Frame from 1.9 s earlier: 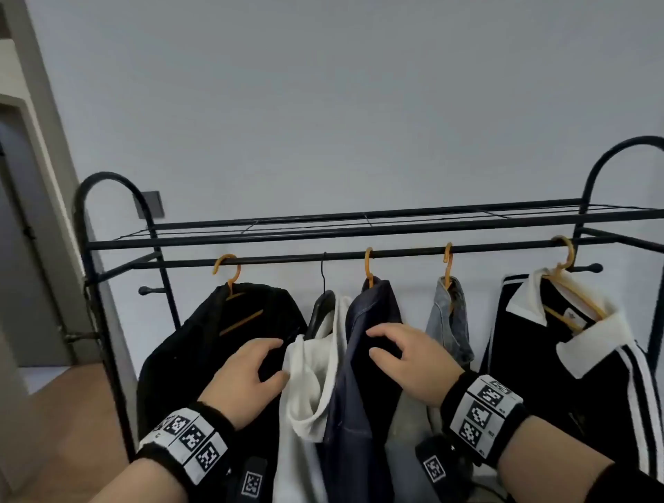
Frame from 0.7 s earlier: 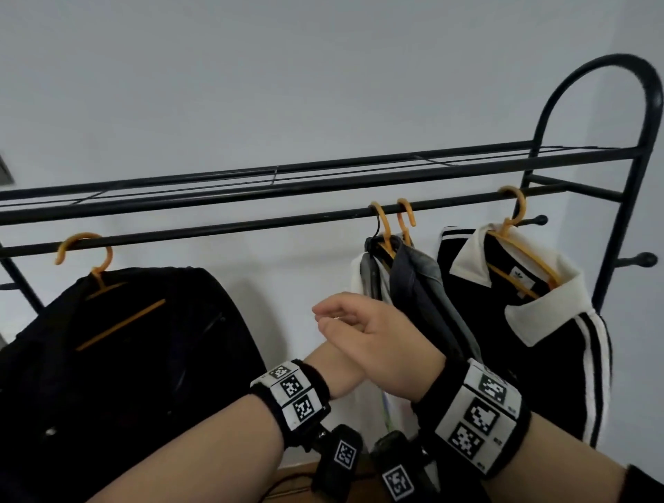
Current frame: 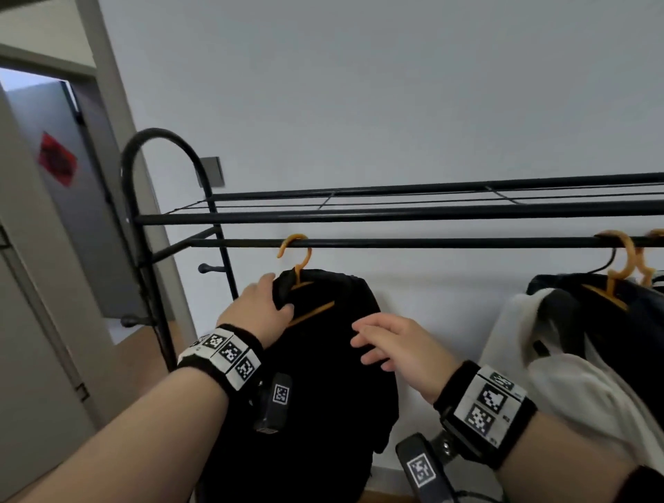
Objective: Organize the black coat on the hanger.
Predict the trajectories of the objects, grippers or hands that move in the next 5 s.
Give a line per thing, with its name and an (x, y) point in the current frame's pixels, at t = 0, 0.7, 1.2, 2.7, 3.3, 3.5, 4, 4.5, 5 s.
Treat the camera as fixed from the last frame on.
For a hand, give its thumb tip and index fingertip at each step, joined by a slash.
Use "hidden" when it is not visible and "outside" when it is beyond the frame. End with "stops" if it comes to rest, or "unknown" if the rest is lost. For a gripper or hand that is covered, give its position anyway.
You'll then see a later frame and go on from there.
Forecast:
black coat on orange hanger: (311, 384) (324, 381) (343, 374) (365, 379) (334, 375) (338, 379) (336, 383) (340, 379) (347, 381)
left hand: (291, 303)/(277, 281) (320, 273)/(315, 273) (326, 275)/(326, 272) (350, 292)/(348, 288) (328, 267)/(327, 269) (328, 267)/(327, 275) (323, 271)/(319, 284) (304, 307)/(292, 320) (300, 336)/(308, 330)
right hand: (362, 322)/(349, 324) (367, 329)/(357, 329) (391, 286)/(391, 273) (387, 297)/(400, 293) (374, 312)/(385, 322) (387, 313)/(391, 324) (397, 315)/(402, 322) (411, 358)/(411, 373) (445, 361)/(454, 343)

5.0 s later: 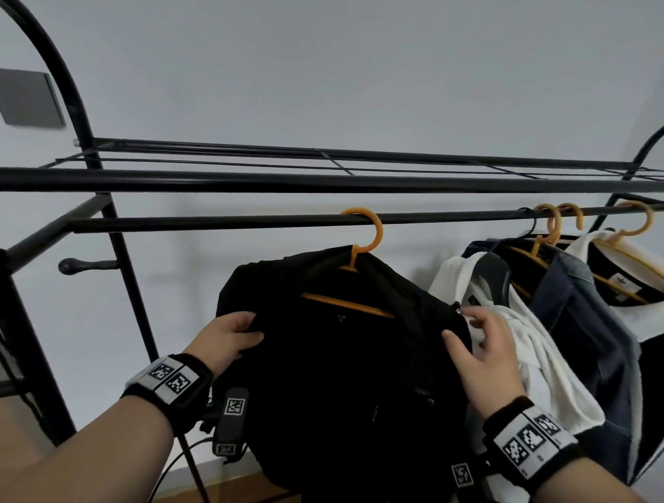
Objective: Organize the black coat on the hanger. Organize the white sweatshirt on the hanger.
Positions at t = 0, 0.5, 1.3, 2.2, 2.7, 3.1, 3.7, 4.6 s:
black coat on orange hanger: (337, 379) (341, 384) (251, 409) (389, 335) stops
white sweatshirt on black hanger: (529, 368) (529, 368) (529, 368) (529, 368) (550, 401) (499, 379) (498, 376) (491, 390)
left hand: (259, 339)/(269, 329) (259, 318)/(250, 305) (225, 330)/(231, 299) (537, 354)/(549, 337) (500, 335)/(505, 306) (431, 292)/(432, 286) (480, 332)/(475, 326) (451, 386)/(442, 386)
right hand: (445, 334)/(455, 315) (432, 335)/(428, 328) (304, 371)/(287, 354) (581, 361)/(568, 331) (560, 360)/(545, 329) (580, 347)/(585, 323) (551, 316)/(546, 305) (520, 287)/(540, 303)

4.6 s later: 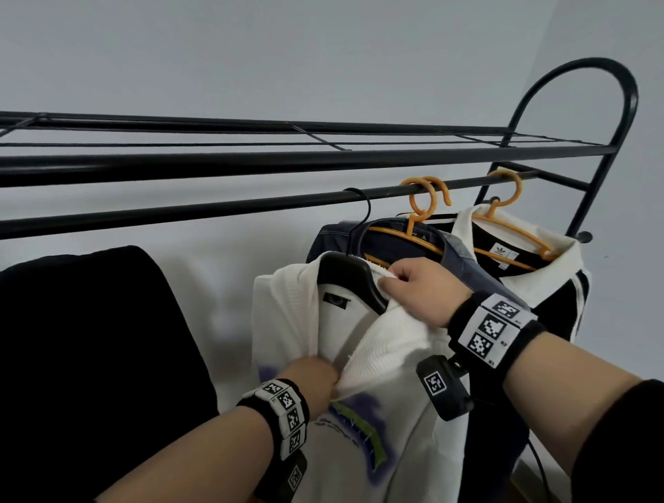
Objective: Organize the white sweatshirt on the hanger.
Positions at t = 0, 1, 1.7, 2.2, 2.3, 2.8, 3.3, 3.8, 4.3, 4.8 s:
white sweatshirt on black hanger: (358, 394) (235, 412) (225, 422) (234, 424) (236, 423) (220, 423) (212, 425) (217, 425) (232, 419) (232, 419)
left hand: (326, 391)/(319, 389) (206, 371)/(216, 331) (150, 404)/(167, 364) (188, 406)/(177, 377) (144, 430)/(181, 396) (200, 341)/(207, 344) (168, 377)/(167, 316) (172, 408)/(146, 378) (159, 397)/(139, 367) (154, 388)/(129, 365)
right hand: (380, 277)/(401, 294) (233, 345)/(231, 358) (263, 314)/(269, 321) (305, 289)/(302, 310) (291, 300)/(296, 310) (272, 298)/(274, 305) (241, 293)/(257, 290) (262, 257)/(261, 259) (305, 328)/(285, 311) (281, 440)/(307, 421)

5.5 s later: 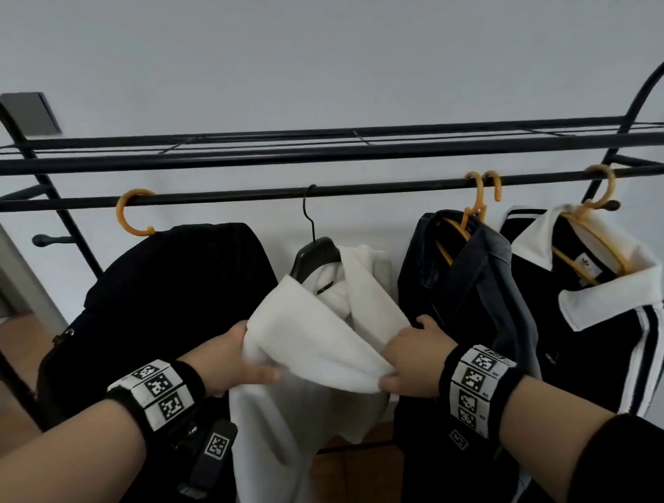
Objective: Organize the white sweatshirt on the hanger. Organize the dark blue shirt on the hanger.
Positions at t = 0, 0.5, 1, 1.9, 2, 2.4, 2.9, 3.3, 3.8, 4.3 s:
white sweatshirt on black hanger: (316, 379) (343, 394) (336, 386) (255, 357) (266, 340) stops
dark blue shirt on orange hanger: (467, 316) (467, 316) (467, 316) (467, 316) (467, 316) (424, 370) (479, 359) (451, 342) (440, 353) (425, 351)
left hand: (281, 373)/(267, 334) (329, 426)/(333, 397) (247, 402)/(256, 392) (175, 382)/(184, 384) (200, 376)/(210, 379) (381, 343)/(386, 347) (451, 303)/(449, 295) (382, 244)/(388, 216) (367, 252)/(364, 250) (342, 257)/(346, 256)
right hand: (382, 383)/(405, 379) (331, 353)/(343, 361) (283, 369)/(329, 303) (181, 382)/(218, 324) (212, 375)/(236, 338) (463, 326)/(462, 295) (580, 305)/(560, 279) (570, 290)/(560, 287) (577, 288)/(575, 287) (543, 283)/(534, 278)

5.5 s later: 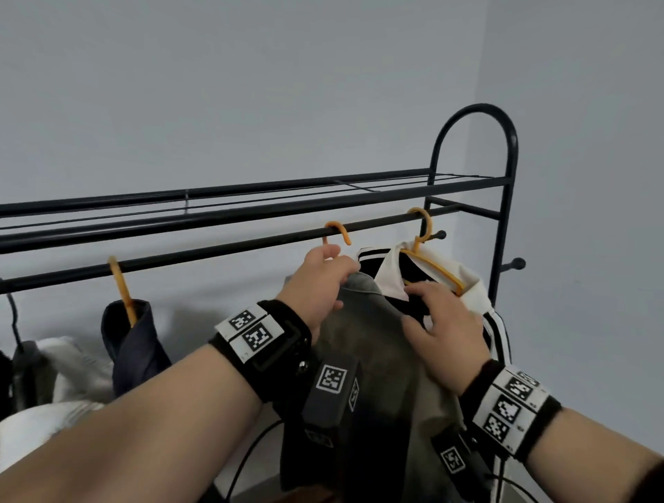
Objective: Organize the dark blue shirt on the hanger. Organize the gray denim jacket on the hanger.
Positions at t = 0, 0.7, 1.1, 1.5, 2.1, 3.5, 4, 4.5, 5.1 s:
gray denim jacket on orange hanger: (373, 389) (320, 385) (318, 375) (316, 379) (322, 416) (342, 396) (327, 389) (328, 388) (317, 385)
left hand: (356, 260)/(345, 248) (311, 336)/(312, 321) (308, 308)/(296, 315) (320, 289)/(307, 294) (310, 337)/(299, 339) (281, 294)/(280, 303) (281, 280)/(279, 276) (293, 260)/(290, 279) (356, 300)/(358, 304)
right hand: (404, 315)/(403, 290) (428, 337)/(427, 322) (403, 344)/(400, 337) (388, 344)/(385, 336) (409, 347)/(410, 330) (369, 292)/(385, 307) (405, 312)/(399, 312) (418, 321)/(410, 316) (346, 336)/(337, 326)

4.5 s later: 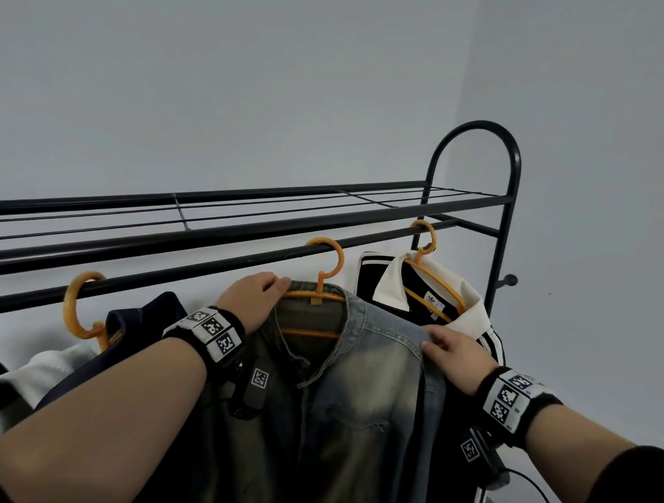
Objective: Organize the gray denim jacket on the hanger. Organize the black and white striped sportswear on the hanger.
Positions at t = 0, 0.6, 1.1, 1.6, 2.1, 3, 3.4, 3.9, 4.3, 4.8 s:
gray denim jacket on orange hanger: (322, 415) (317, 415) (334, 376) stops
black and white striped sports top on hanger: (441, 332) (441, 332) (441, 332) (536, 373) (507, 349) (435, 319) (424, 319) (423, 328) (424, 328) (416, 327)
left hand: (289, 276)/(284, 296) (368, 325)/(367, 328) (329, 362)/(310, 357) (410, 282)/(405, 285) (416, 266)/(398, 246) (363, 275)/(364, 276) (406, 270)/(398, 270) (412, 261)/(395, 273) stops
right hand: (420, 341)/(411, 335) (351, 362)/(339, 350) (451, 310)/(455, 280) (485, 315)/(472, 318) (494, 308)/(481, 317) (452, 274)/(443, 279) (524, 276)/(506, 299) (509, 330)/(527, 348) (509, 329)/(528, 353) (511, 333)/(521, 343)

